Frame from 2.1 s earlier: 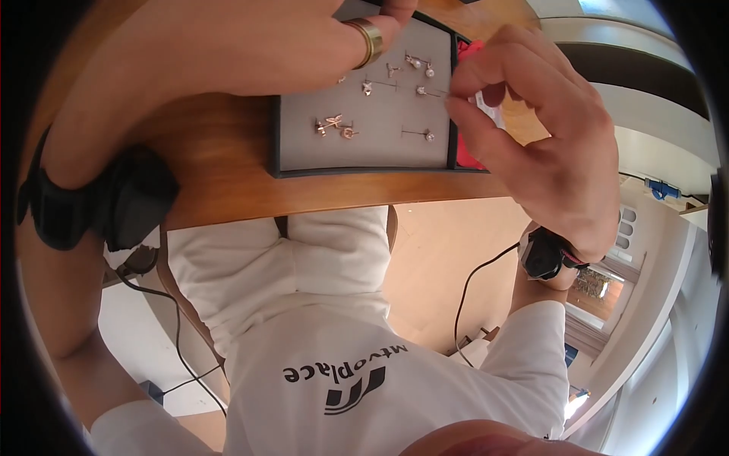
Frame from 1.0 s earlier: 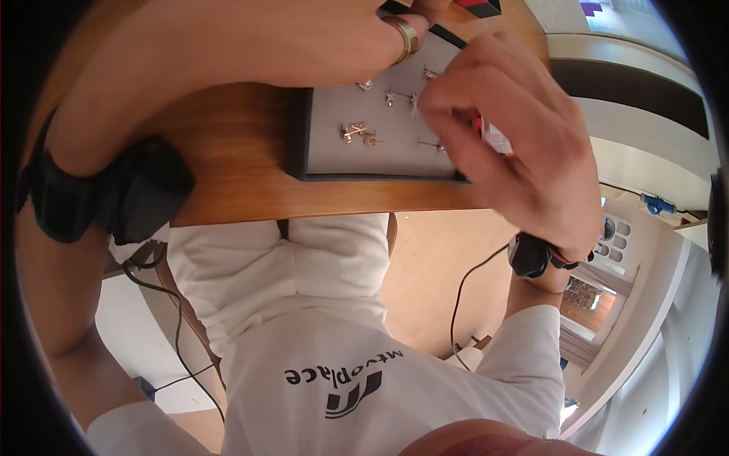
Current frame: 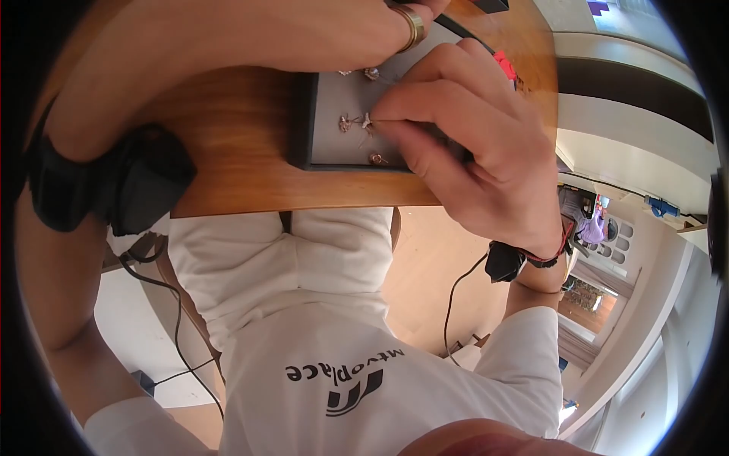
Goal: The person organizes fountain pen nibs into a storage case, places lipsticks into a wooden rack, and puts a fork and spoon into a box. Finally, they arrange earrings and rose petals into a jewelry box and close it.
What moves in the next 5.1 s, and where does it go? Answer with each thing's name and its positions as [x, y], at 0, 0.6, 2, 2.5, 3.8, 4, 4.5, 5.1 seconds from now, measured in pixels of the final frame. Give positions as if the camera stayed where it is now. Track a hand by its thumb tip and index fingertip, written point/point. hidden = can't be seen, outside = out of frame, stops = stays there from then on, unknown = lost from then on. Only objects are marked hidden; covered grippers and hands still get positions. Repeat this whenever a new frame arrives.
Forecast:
black jewelry box with gray insert: [404, 97] [420, 92] stops
left hand: [404, 17]/[414, 15] [411, 17]/[406, 18] [437, 6]/[437, 4] outside outside [454, 8]/[448, 4] outside [463, 2]/outside
right hand: [402, 134]/[390, 117] [424, 167]/[405, 140] [504, 86]/[509, 75] [514, 94]/[503, 84] [514, 96]/[516, 80] [512, 96]/[513, 78] [522, 99]/[519, 77] [506, 91]/[511, 76]

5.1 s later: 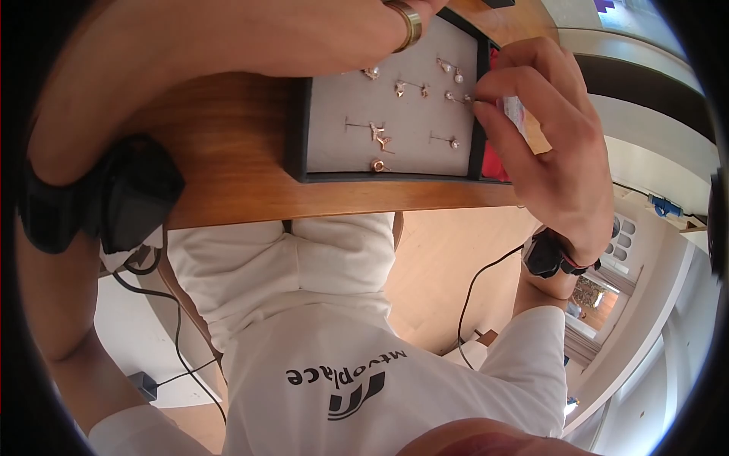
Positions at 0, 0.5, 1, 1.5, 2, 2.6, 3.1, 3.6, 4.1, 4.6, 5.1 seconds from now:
round rose-gold stud earring: [378, 166] [378, 166] [378, 166] [378, 166] [378, 166] [378, 166] [378, 166] [378, 166] [333, 188] hidden hidden
small crystal stud earring: [468, 99] [462, 109] [453, 109] hidden hidden hidden hidden hidden hidden hidden [407, 134]
left hand: [421, 24]/[416, 19] [415, 29]/[406, 27] [412, 29]/[406, 29] [384, 40]/[380, 37] [325, 78]/[333, 70] unknown
right hand: [482, 106]/[486, 90] [474, 118]/[473, 102] [473, 116]/[477, 98] [428, 106]/[438, 93] [401, 136]/[399, 127] [452, 122]/[450, 109] [437, 126]/[437, 115] [434, 140]/[432, 129] [383, 139]/[381, 132] [407, 121]/[409, 108] [463, 62]/[456, 54]

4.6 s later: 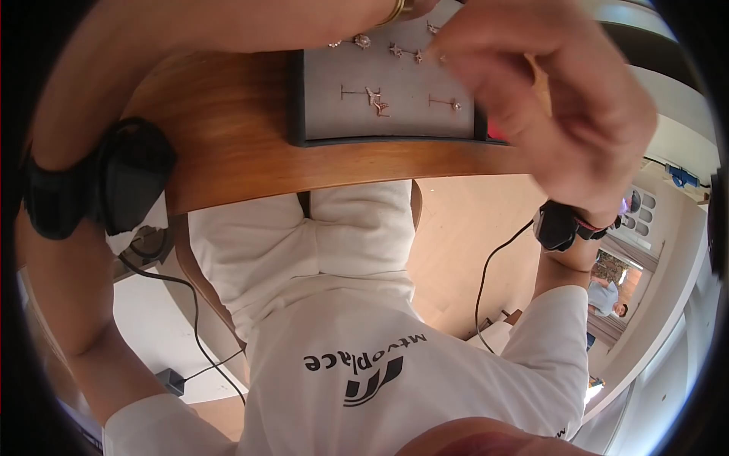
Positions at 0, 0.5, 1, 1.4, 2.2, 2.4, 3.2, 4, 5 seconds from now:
left hand: [422, 26]/[421, 21] [456, 25]/[443, 20] outside outside outside outside [305, 10]/[302, 15] outside/[362, 4] outside
right hand: [459, 55]/[459, 42] outside outside [463, 22]/[474, 28] [425, 60]/[430, 49] [417, 58]/[425, 52] [364, 61]/[369, 49] [367, 23]/[378, 11] [373, 7]/outside

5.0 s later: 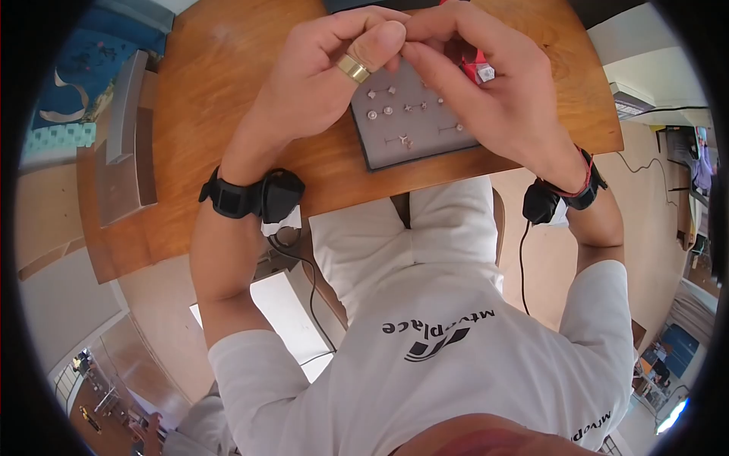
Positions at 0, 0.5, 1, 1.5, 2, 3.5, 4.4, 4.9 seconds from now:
round rose-gold stud earring: [403, 51] [404, 49] [437, 126] hidden hidden hidden [440, 132] [440, 130]
small crystal stud earring: [478, 81] [478, 81] [478, 81] [478, 81] [452, 101] [458, 99] stops
left hand: [380, 32]/[397, 39] [394, 32]/[417, 46] [396, 58]/[407, 58] [384, 47]/[387, 41] [388, 61]/[387, 47] [393, 62]/[392, 51] [382, 61]/[382, 49] [383, 64]/[386, 50]
right hand: [416, 59]/[415, 38] [414, 59]/[418, 40] [452, 129]/[446, 114] [476, 103]/[471, 91] [474, 104]/[467, 92] [507, 99]/[508, 85] [458, 132]/[449, 122] [428, 149]/[420, 139]

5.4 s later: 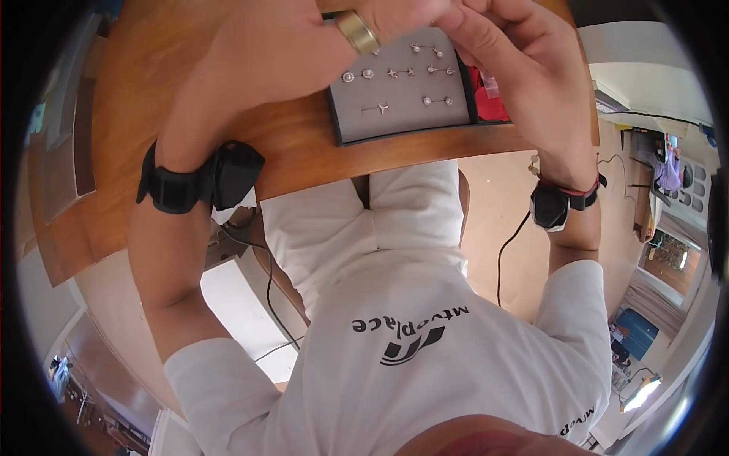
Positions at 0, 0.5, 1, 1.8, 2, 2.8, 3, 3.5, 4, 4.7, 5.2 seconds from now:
rose-gold starfish earring: [412, 61] outside [416, 14] [364, 107] hidden hidden hidden [362, 114] stops
left hand: [415, 10]/outside [418, 13]/outside [414, 26]/[413, 7] [361, 118]/[367, 108] [373, 126]/[365, 118] [351, 139]/[351, 130] [347, 137]/[343, 128] [335, 71]/[334, 58] [352, 120]/[375, 99] [363, 116]/[384, 104] [385, 112]/[400, 94]
right hand: outside/[441, 18] outside/[433, 11] [533, 39]/[521, 31] [558, 83]/[552, 80] [556, 90]/[548, 84] [579, 95]/[563, 98] [577, 94]/[561, 98] stops

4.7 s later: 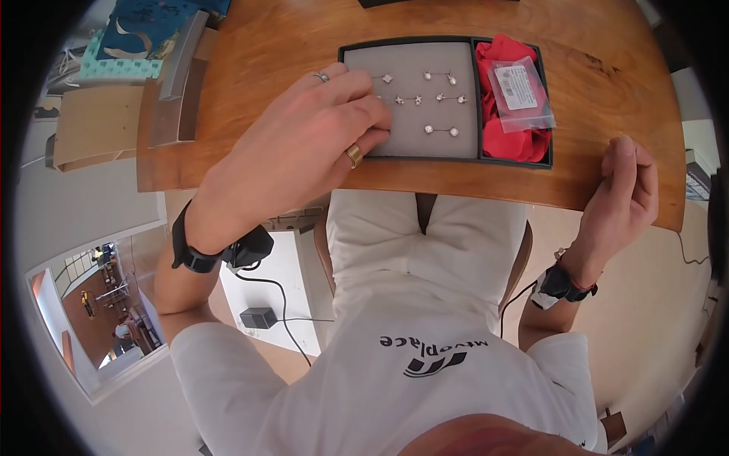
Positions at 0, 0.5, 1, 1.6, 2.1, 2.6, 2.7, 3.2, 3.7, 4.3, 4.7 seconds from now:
black box lid with red ribbon: outside outside outside outside outside outside outside [450, 3] [450, 83] [425, 91] [509, 45]
black jewelry box with gray insert: [447, 100] [447, 100] [447, 100] [447, 100] [447, 100] [447, 100] [447, 100] [447, 100] [440, 105] [432, 110] [516, 65]
left hand: [359, 137]/[372, 129] [372, 135]/[379, 121] [407, 135]/[413, 123] [392, 90]/[398, 70] [511, 109]/[510, 91] outside outside outside [348, 26]/[351, 16] [334, 47]/[348, 42] [236, 7]/[218, 4]
right hand: [624, 142]/[617, 138] [625, 142]/[617, 138] [624, 138]/[615, 138] [619, 130]/[611, 136] [613, 127]/[606, 131] [612, 122]/[605, 131] [612, 120]/[605, 130] unknown

